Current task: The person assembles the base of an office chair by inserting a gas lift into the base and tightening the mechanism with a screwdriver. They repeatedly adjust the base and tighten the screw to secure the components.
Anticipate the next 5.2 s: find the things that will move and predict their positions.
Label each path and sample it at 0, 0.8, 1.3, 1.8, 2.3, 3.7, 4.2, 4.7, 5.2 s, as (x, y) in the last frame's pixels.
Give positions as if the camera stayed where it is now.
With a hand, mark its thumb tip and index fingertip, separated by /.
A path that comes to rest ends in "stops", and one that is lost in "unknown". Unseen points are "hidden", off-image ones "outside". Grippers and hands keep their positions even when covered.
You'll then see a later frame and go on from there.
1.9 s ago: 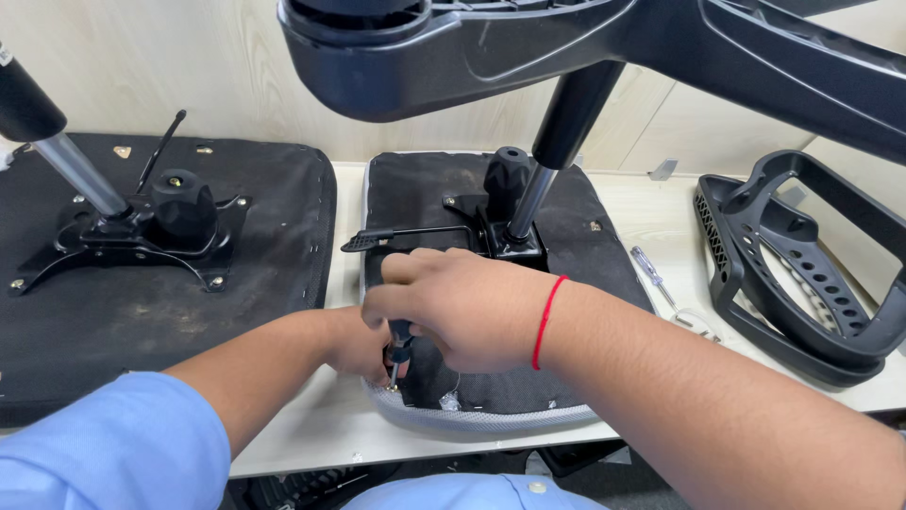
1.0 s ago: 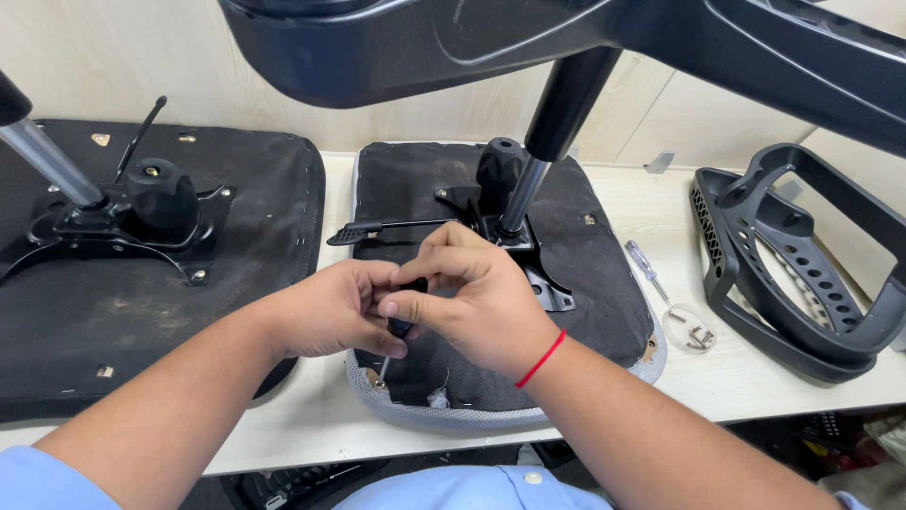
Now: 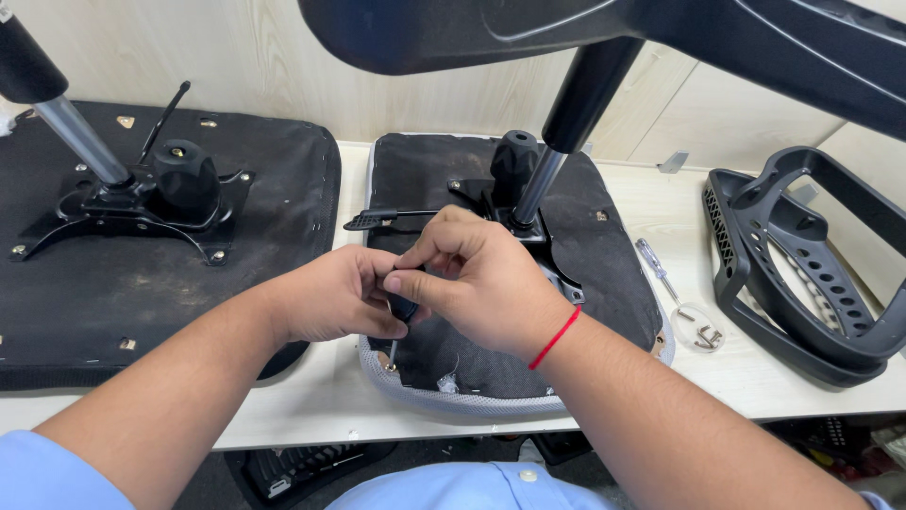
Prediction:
right hand: (392, 282)/(399, 281) (410, 283)/(396, 259) (416, 285)/(391, 264) (411, 280)/(388, 254) (406, 274)/(400, 248) (412, 281)/(394, 250) (404, 279)/(391, 260) (400, 286)/(396, 261) (402, 290)/(397, 263)

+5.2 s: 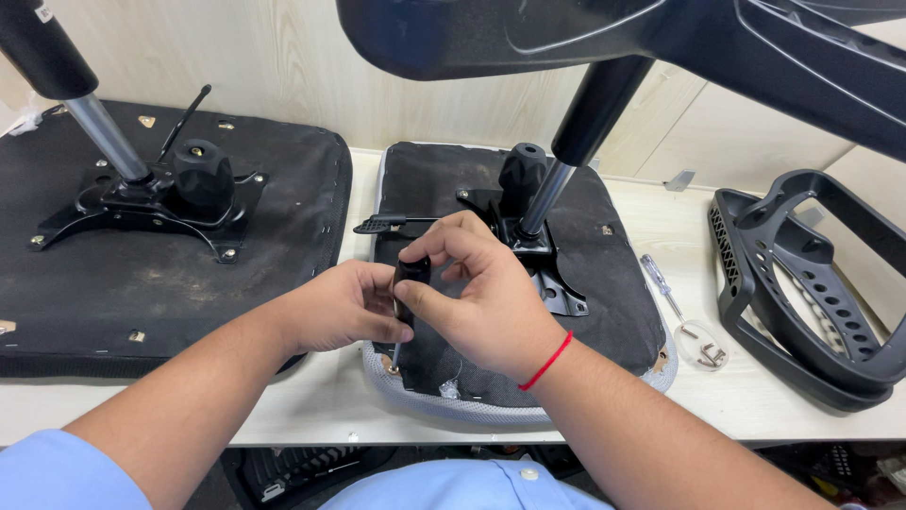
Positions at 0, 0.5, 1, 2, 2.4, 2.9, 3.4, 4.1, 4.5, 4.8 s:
right hand: (407, 291)/(403, 264) (401, 297)/(399, 262) (400, 298)/(399, 268) (405, 291)/(401, 263) (400, 292)/(402, 263) (400, 292)/(391, 261) (411, 283)/(399, 249) (399, 284)/(397, 241) (420, 277)/(400, 240) (406, 279)/(403, 248)

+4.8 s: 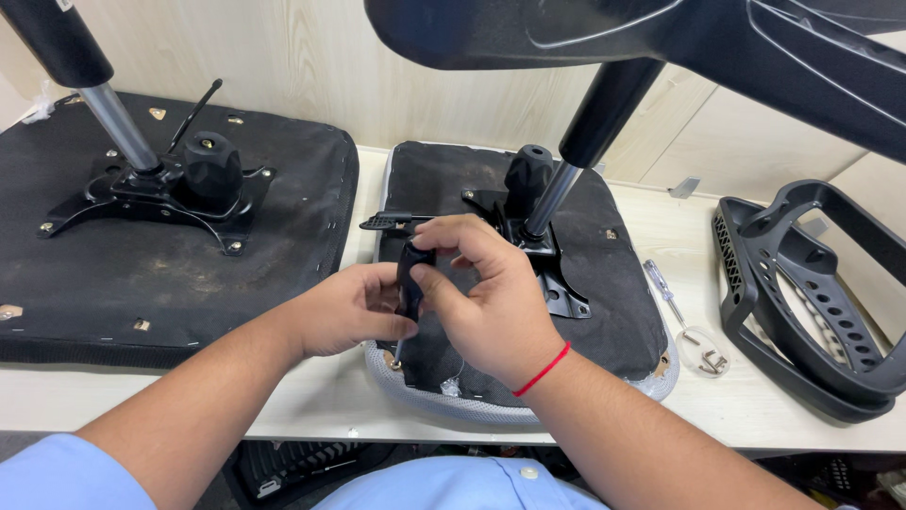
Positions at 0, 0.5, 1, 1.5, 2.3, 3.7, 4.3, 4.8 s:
black-handled screwdriver: (411, 299) (409, 298) (414, 299) (419, 298) (412, 305) (405, 266) stops
left hand: (412, 332)/(429, 305) (410, 320)/(430, 300) (410, 320)/(426, 306) (412, 324)/(430, 309) (420, 330)/(419, 308) (399, 315)/(377, 290) (403, 317)/(371, 309) (402, 316)/(370, 309)
right hand: (418, 277)/(416, 246) (417, 280)/(415, 249) (422, 275)/(422, 245) (436, 280)/(427, 248) (409, 288)/(422, 264) (392, 365)/(420, 370) (396, 363)/(416, 366) (397, 365)/(392, 357)

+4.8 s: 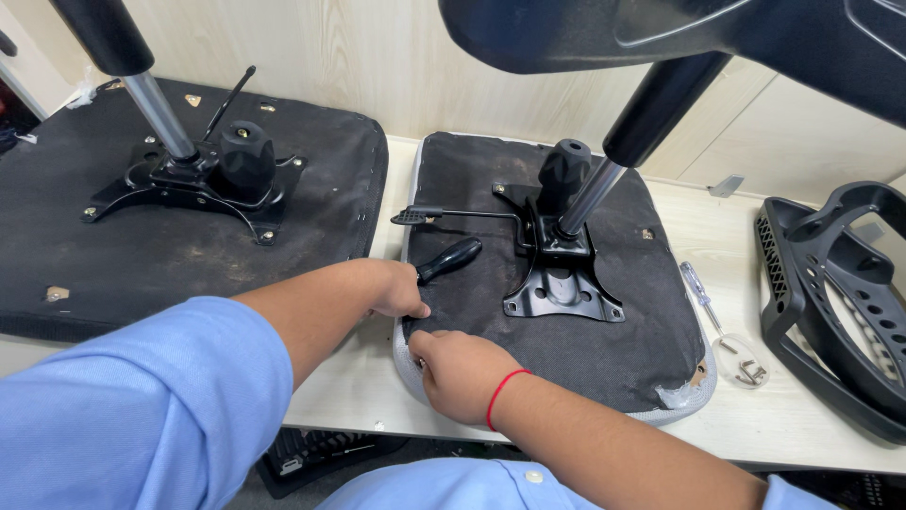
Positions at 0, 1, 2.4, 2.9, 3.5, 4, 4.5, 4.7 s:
right hand: (421, 366)/(417, 358) (411, 384)/(421, 351) (436, 379)/(417, 364) (439, 385)/(417, 360) (421, 382)/(412, 377) (437, 372)/(430, 360) (426, 367)/(437, 363) (440, 371)/(433, 356)

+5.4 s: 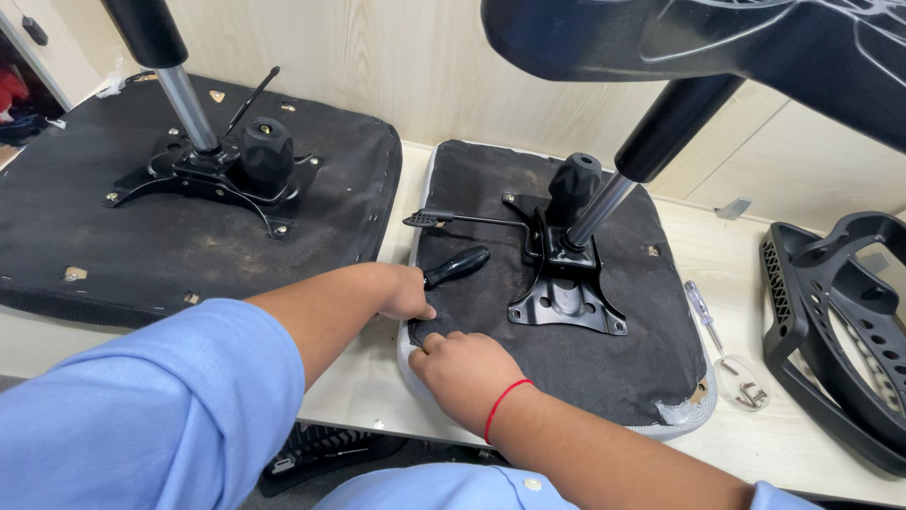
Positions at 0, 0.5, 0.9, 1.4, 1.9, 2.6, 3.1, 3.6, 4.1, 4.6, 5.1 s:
black-handled screwdriver: (443, 272) (441, 272) (442, 274) (493, 295) (588, 332) (592, 338) (594, 339) (621, 334) (644, 336) (645, 347) (641, 363)
office chair with grey-edged seat: (571, 255) (571, 255) (571, 255) (588, 269) (626, 268) (630, 262) (631, 263) (633, 262) (607, 259) (576, 255) (629, 261)
silver screw: hidden hidden (478, 339) (641, 340) (754, 369) (739, 378) hidden hidden hidden hidden hidden
left hand: (431, 318)/(406, 305) (431, 316)/(407, 298) (429, 316)/(410, 293) (475, 332)/(453, 324) (584, 350)/(542, 354) (594, 352)/(552, 350) (592, 352)/(556, 356) (610, 347)/(579, 354) (501, 306)/(472, 273) (568, 283)/(530, 244) (844, 87)/(871, 121)
right hand: (442, 378)/(426, 363) (438, 368)/(432, 356) (485, 342)/(490, 341) (654, 349)/(652, 350) (754, 381)/(754, 380) (739, 390)/(741, 387) (750, 364)/(758, 362) (665, 307)/(657, 296) (695, 311)/(684, 326) (696, 316)/(701, 347) (686, 328)/(686, 361)

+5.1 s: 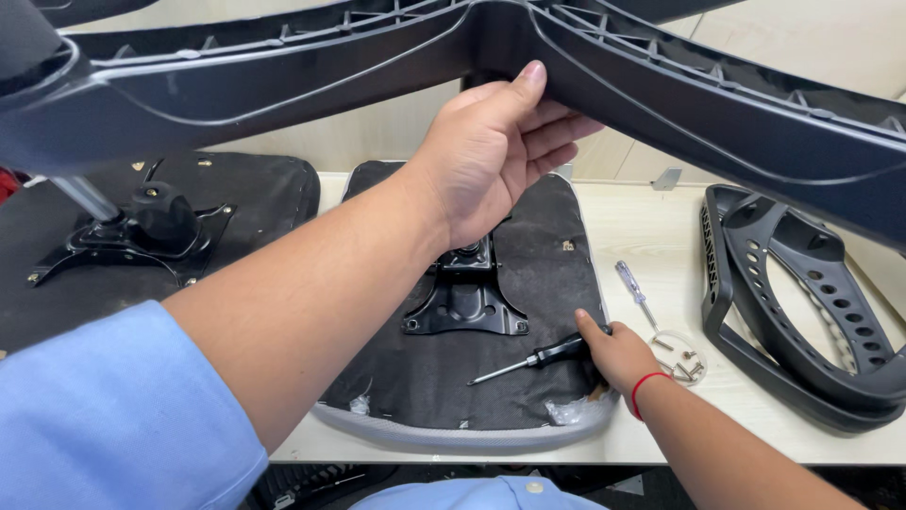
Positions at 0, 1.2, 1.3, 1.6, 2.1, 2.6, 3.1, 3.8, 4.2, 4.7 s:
black-handled screwdriver: (546, 354) (551, 363) (548, 365) (553, 369) (550, 378) (546, 393) (538, 410) (509, 423) (512, 425) (591, 332)
office chair with grey-edged seat: (466, 259) (464, 263) (463, 265) (462, 266) (462, 268) (465, 271) (466, 277) (464, 280) (461, 282) (453, 281)
left hand: (537, 64)/(586, 90) (387, 322)/(336, 289) (394, 316)/(339, 282) (404, 319)/(370, 286) (407, 310)/(396, 281) (404, 309)/(406, 285) (402, 309)/(407, 284) (395, 302)/(406, 274) (505, 207)/(542, 225) (583, 58)/(650, 114)
right hand: (579, 313)/(596, 345) (577, 318)/(579, 335) (574, 320)/(580, 338) (576, 322)/(584, 340) (579, 331)/(586, 347) (577, 349)/(585, 365) (576, 367)/(578, 384) (558, 387)/(556, 407) (557, 389)/(552, 407) (607, 289)/(618, 309)

